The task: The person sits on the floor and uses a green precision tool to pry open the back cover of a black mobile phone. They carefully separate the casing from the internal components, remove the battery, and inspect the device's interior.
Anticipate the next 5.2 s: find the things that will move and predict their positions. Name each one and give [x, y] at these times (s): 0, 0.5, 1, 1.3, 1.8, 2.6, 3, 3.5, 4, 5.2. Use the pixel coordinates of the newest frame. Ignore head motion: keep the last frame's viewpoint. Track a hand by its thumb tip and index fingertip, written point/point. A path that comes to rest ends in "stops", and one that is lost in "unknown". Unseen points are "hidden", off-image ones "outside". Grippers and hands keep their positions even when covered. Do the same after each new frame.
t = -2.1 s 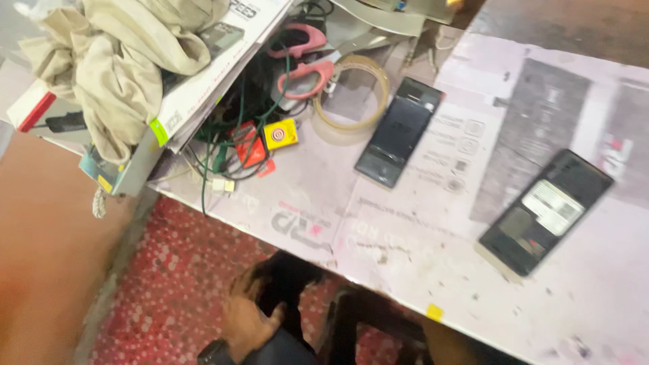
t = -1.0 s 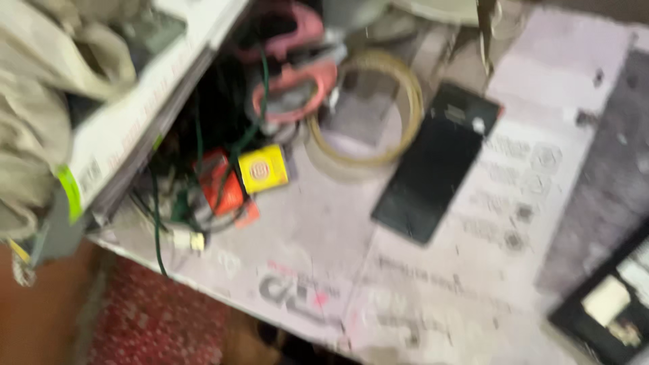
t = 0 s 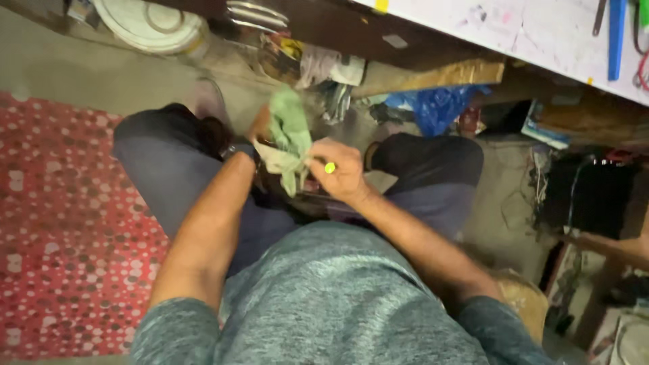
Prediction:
green precision screwdriver: [329, 167] [346, 169] hidden hidden hidden hidden hidden hidden [560, 208] outside
pale green cloth: [287, 137] [305, 96] hidden hidden hidden hidden hidden hidden hidden hidden
dark brown plastic stool: [312, 195] [312, 195] [312, 195] [308, 241] hidden hidden [310, 200] hidden hidden hidden
left hand: [280, 122]/[274, 101] [270, 62]/[262, 40] [283, 46]/[274, 22] [291, 166]/[282, 149] [293, 186]/[285, 174] [296, 186]/[289, 175] [316, 235]/[313, 230] [328, 154]/[322, 143] [334, 125]/[327, 110] outside
right hand: [309, 161]/[314, 145] [333, 174]/[342, 157] [312, 158]/[319, 160] [319, 157]/[327, 159] [323, 160]/[330, 162] [327, 171]/[331, 171] [308, 169]/[311, 167] [335, 174]/[334, 169] [552, 218]/[539, 225] outside

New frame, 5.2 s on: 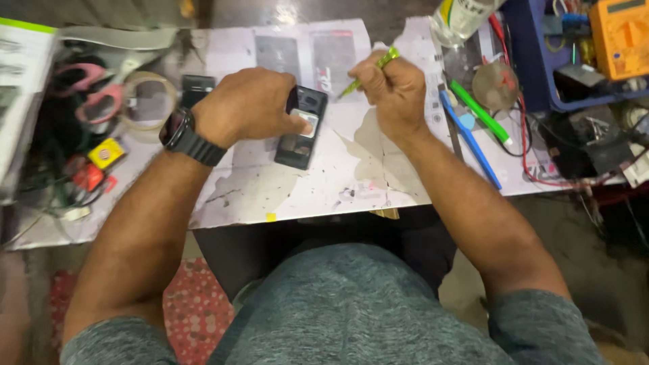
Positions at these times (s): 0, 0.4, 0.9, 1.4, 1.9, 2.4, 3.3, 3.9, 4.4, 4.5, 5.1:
black keypad phone: [302, 129] [310, 132] [314, 150] [314, 159] [314, 158] [316, 155] [316, 152] [319, 149] [323, 153] [323, 152] [320, 143]
green precision screwdriver: [367, 72] [364, 67] [373, 71] [372, 73] [367, 75] [356, 89] [348, 93] [356, 92] [356, 98] [354, 96] [353, 85]
left hand: [301, 131]/[282, 97] [297, 127]/[304, 81] [300, 134]/[316, 89] [302, 139]/[312, 96] [303, 138]/[312, 98] [303, 139]/[319, 95] [300, 141]/[318, 95] [304, 139]/[318, 97] [306, 135]/[319, 101] [306, 135]/[318, 101] [301, 130]/[314, 93]
right hand: [364, 67]/[356, 76] [363, 61]/[384, 27] [371, 75]/[400, 40] [367, 85]/[394, 45] [362, 88]/[384, 48] [345, 101]/[361, 71] [346, 99]/[357, 79] [348, 111]/[359, 80] [355, 109]/[364, 84] [355, 100]/[362, 77] [360, 83]/[366, 62]

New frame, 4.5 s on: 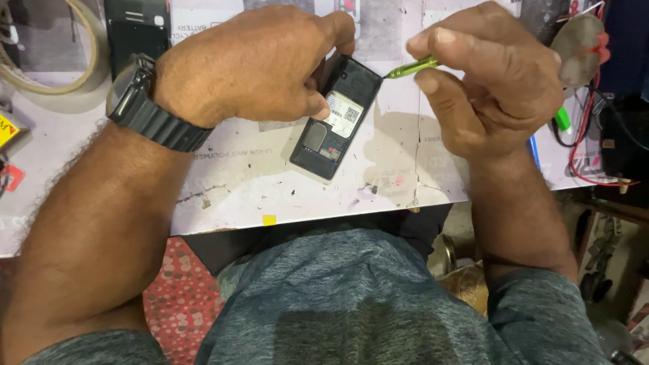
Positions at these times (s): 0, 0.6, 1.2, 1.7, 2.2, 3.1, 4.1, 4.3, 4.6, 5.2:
black keypad phone: [338, 118] [334, 107] [345, 104] [341, 110] [381, 85] [363, 72] [366, 82] [364, 76] [351, 78] [334, 105]
green precision screwdriver: [414, 68] [417, 48] [413, 52] [414, 56] [474, 14] [488, 2] [497, 8] [497, 6] [483, 13] [536, 18]
left hand: [321, 107]/[341, 51] [312, 99]/[336, 38] [328, 97]/[346, 23] [330, 100]/[342, 27] [386, 117]/[361, 25] [385, 10]/[416, 66] [369, 19]/[388, 68] [375, 10]/[390, 73] [382, 1]/[406, 78] [371, 79]/[376, 41]
right hand: [412, 71]/[438, 38] [426, 41]/[455, 9] [431, 38]/[454, 8] [408, 53]/[450, 13] [448, 15]/outside [446, 55]/[436, 33] [455, 68]/[439, 7] [455, 65]/[440, 3] [442, 68]/[431, 5] [479, 40]/[463, 40]

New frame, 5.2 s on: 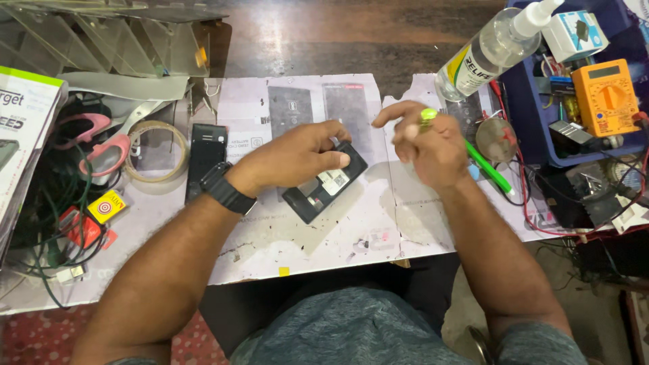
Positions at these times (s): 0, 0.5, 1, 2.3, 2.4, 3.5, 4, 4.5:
green precision screwdriver: [425, 121] [406, 128] [412, 136] [389, 151] [389, 151] [381, 165] [376, 169] [372, 168]
left hand: [347, 163]/[348, 144] [342, 180]/[352, 148] [327, 189]/[345, 152] [317, 178]/[349, 155] stops
right hand: [400, 134]/[392, 136] [408, 127]/[407, 116] [414, 131]/[425, 97] [377, 150]/[393, 125] [377, 150]/[393, 125] [376, 179]/[387, 150] [378, 173]/[391, 156] [379, 167]/[382, 155]

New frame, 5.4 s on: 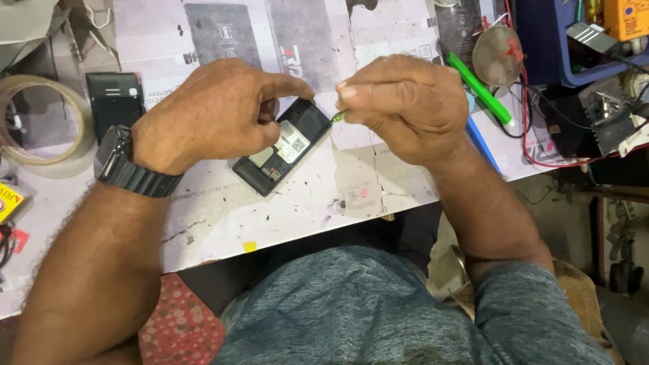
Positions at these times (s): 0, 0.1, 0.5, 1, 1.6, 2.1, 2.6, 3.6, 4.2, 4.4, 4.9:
right hand: [341, 119]/[344, 94] [340, 120]/[340, 95] [340, 127]/[344, 102] [338, 115]/[342, 95] [341, 118]/[342, 95] [341, 121]/[344, 102] [342, 115]/[342, 95] [343, 124]/[346, 107] [339, 118]/[336, 93] [339, 120]/[339, 97] [339, 105]/[336, 81]

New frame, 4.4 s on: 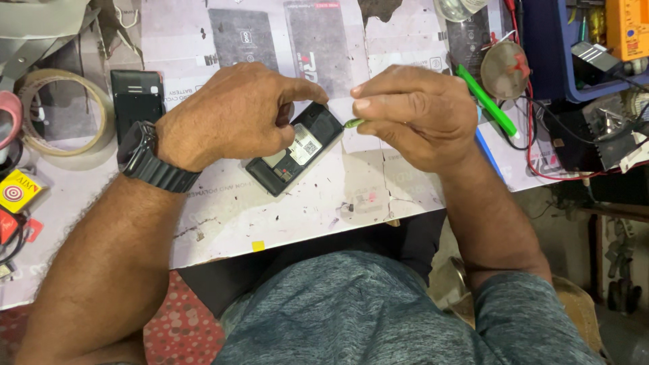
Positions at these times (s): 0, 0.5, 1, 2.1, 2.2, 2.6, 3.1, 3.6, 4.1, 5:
black keypad phone: [296, 148] [298, 146] [298, 147] [297, 147] [297, 147] [298, 146] [297, 146] [297, 144] [308, 158] [309, 155]
green precision screwdriver: [355, 123] [356, 114] [368, 103] [363, 115] [353, 124] [359, 118] [357, 119] [377, 88] [383, 62] [367, 64]
left hand: [280, 129]/[320, 93] [277, 129]/[320, 92] [278, 127]/[321, 93] [280, 127]/[321, 93] [281, 126]/[322, 93] [281, 125]/[322, 91] [280, 126]/[321, 93] [280, 123]/[318, 83] [297, 141]/[294, 120] [300, 141]/[293, 122]
right hand: [358, 124]/[361, 101] [358, 111]/[359, 87] [370, 98]/[374, 70] [367, 115]/[365, 98] [363, 129]/[366, 110] [363, 116]/[368, 96] [363, 119]/[367, 96] [380, 85]/[387, 48] [393, 49]/[410, 7] [373, 53]/[391, 17]

